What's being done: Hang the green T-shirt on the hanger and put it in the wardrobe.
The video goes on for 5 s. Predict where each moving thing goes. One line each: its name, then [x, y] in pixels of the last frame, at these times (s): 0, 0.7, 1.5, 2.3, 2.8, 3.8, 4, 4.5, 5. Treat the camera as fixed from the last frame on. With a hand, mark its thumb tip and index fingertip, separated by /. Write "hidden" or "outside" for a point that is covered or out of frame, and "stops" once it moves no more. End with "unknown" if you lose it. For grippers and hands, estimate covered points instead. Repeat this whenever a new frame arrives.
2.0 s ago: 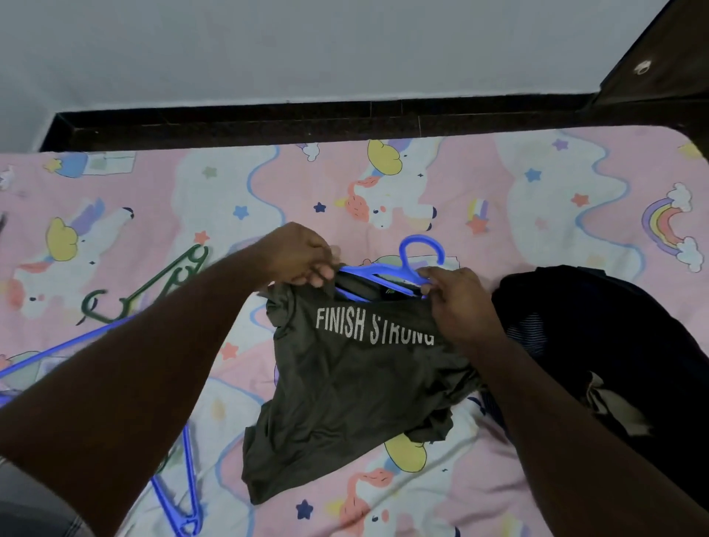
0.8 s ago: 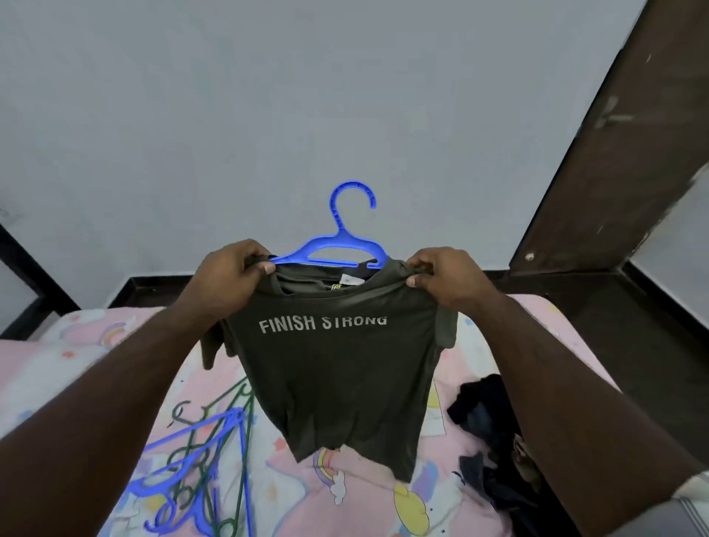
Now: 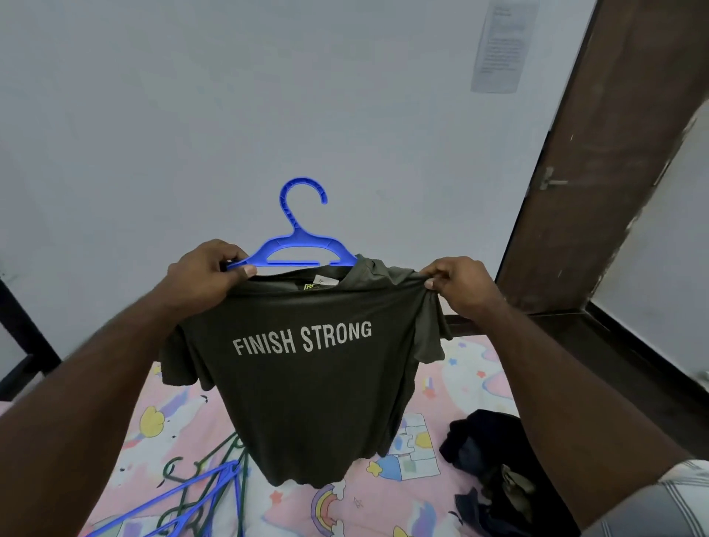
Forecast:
green FINISH STRONG T-shirt: [312, 374] [321, 362] [344, 365] [323, 380] [305, 387] outside hidden hidden hidden
blue plastic hanger: [300, 239] [318, 236] [341, 220] [316, 231] [272, 217] hidden hidden hidden hidden
left hand: [254, 264]/[249, 274] [271, 261]/[265, 268] [245, 258]/[253, 261] [260, 249]/[268, 256] [217, 244]/[225, 254] unknown
right hand: [431, 282]/[420, 278] [411, 244]/[406, 256] [403, 251]/[397, 251] [380, 262]/[375, 261] [346, 249]/[341, 238] [97, 379]/[57, 402] unknown

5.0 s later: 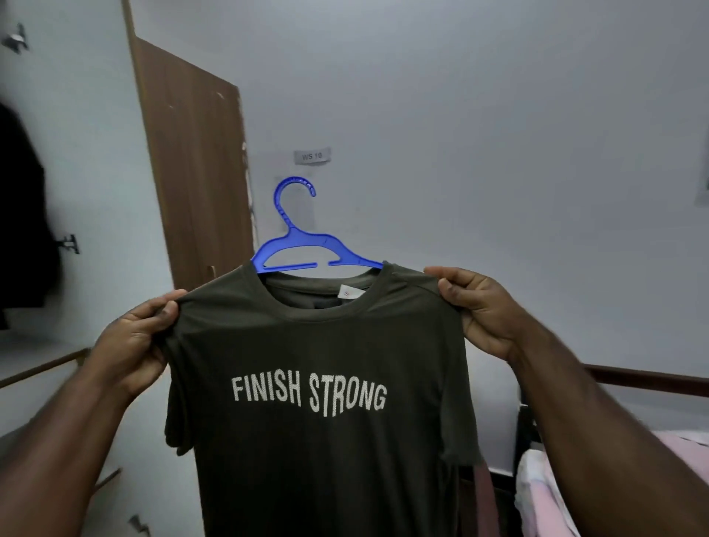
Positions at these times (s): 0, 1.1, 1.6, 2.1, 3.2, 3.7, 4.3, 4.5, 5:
green FINISH STRONG T-shirt: [323, 415] [61, 445] [24, 394] outside outside outside outside outside outside
blue plastic hanger: [296, 238] outside outside outside outside outside outside outside outside
left hand: [175, 306]/[189, 295] outside outside outside outside outside outside outside outside
right hand: [440, 284]/[425, 275] [146, 281]/[138, 271] [86, 254]/[76, 246] [26, 226]/[32, 220] outside outside outside outside outside

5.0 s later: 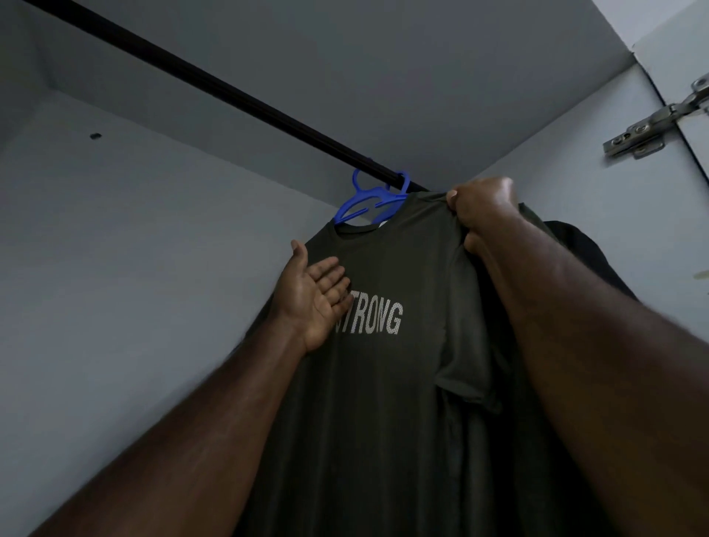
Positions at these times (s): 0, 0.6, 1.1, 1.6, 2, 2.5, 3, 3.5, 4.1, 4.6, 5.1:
green FINISH STRONG T-shirt: [377, 376] [386, 417] [361, 477] [369, 507] [375, 516] [391, 480] [387, 479] [387, 479] [387, 479] [382, 436] [391, 421]
left hand: [305, 237]/[342, 258] [359, 298]/[389, 309] [447, 396]/[449, 414] [432, 394]/[430, 416] [422, 400]/[418, 427] [549, 483]/[546, 468] [434, 475]/[413, 438] [253, 474]/[241, 442] [236, 413]/[236, 393] [222, 400]/[225, 393] [257, 335]/[259, 337]
right hand: [457, 209]/[461, 195] [469, 208]/[476, 208] [449, 304]/[452, 301] [497, 345]/[486, 349] [483, 343]/[468, 356] outside [621, 374]/[617, 295] [301, 444]/[301, 396] [249, 402]/[269, 371] [253, 377]/[264, 361] [274, 384]/[278, 367]

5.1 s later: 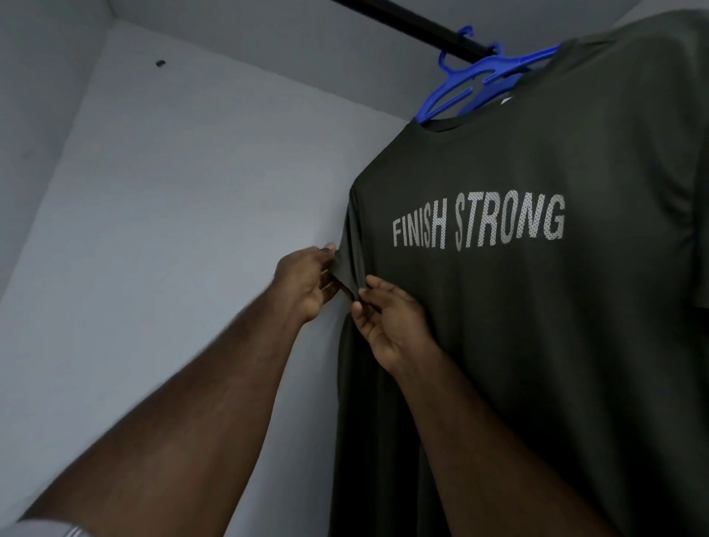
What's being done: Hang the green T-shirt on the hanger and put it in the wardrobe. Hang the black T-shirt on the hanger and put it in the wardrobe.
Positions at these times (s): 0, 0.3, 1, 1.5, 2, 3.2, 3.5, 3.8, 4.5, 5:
green FINISH STRONG T-shirt: [498, 321] [500, 323] [484, 326] [492, 389] [492, 389] hidden hidden hidden hidden hidden
left hand: [336, 248]/[339, 252] [316, 254]/[308, 244] [266, 241]/[246, 213] [314, 367]/[284, 316] outside/[564, 498] unknown
right hand: [358, 295]/[360, 279] [358, 301]/[362, 284] [307, 309]/[329, 285] [334, 397]/[348, 304] outside unknown

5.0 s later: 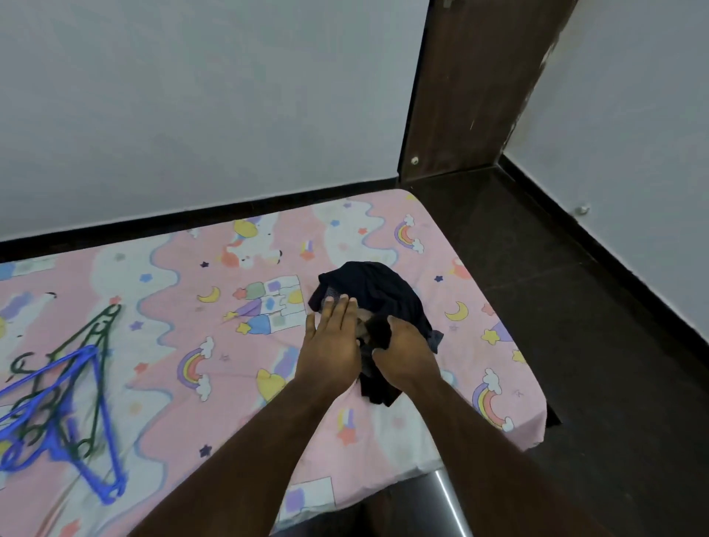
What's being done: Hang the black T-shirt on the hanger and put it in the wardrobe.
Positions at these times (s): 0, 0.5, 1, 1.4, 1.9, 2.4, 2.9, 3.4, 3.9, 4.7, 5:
black NASA T-shirt: [380, 365] [387, 343] [348, 291] [273, 291] [128, 309] outside outside outside outside outside outside
left hand: [353, 334]/[348, 292] [376, 305]/[368, 304] unknown
right hand: [379, 351]/[391, 318] [387, 308]/[406, 297] [350, 269]/[333, 254] [328, 267]/[304, 284] [174, 319]/[159, 301] [157, 217]/[152, 246] [106, 272]/[92, 252] [166, 298]/[172, 285] [219, 245]/[216, 226] [125, 159]/[130, 138] [131, 134]/[146, 135]

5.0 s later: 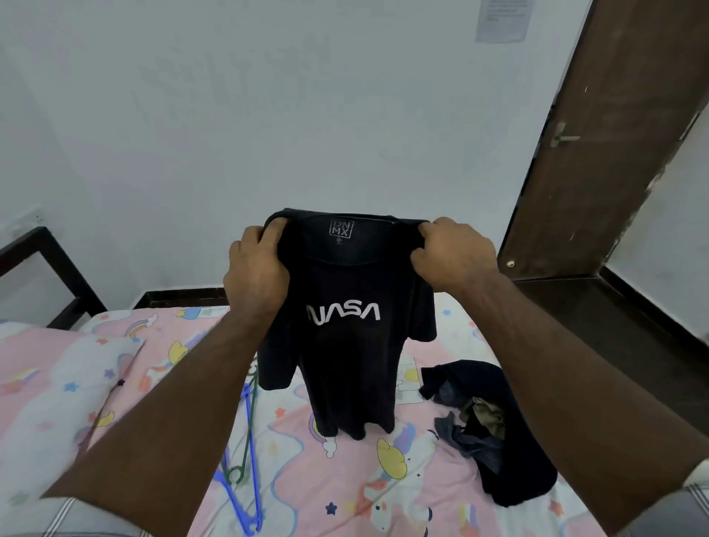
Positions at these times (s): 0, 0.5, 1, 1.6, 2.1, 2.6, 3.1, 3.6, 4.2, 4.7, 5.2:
black NASA T-shirt: [348, 319] [346, 322] [354, 385] [362, 443] stops
green plastic hanger: [248, 426] [248, 426] [248, 426] [248, 426] [248, 426] [248, 426] [229, 411] [234, 389] [285, 380] [318, 361] [312, 362]
left hand: [262, 260]/[279, 220] [263, 266]/[275, 235] [294, 349]/[312, 326] [311, 410]/[316, 392] [306, 416]/[311, 406] [247, 447]/[243, 434] [226, 453]/[237, 444] [220, 422]/[222, 426] [257, 396]/[268, 389] [290, 370]/[288, 363] [349, 367]/[351, 364]
right hand: [425, 249]/[430, 250] [426, 253]/[415, 238] [419, 346]/[411, 323] [385, 396]/[382, 386] [372, 399]/[369, 385] [287, 435]/[286, 429] [233, 450]/[240, 452] [248, 420]/[245, 413] [310, 392]/[331, 382] [370, 370]/[368, 369] [398, 380]/[399, 379]

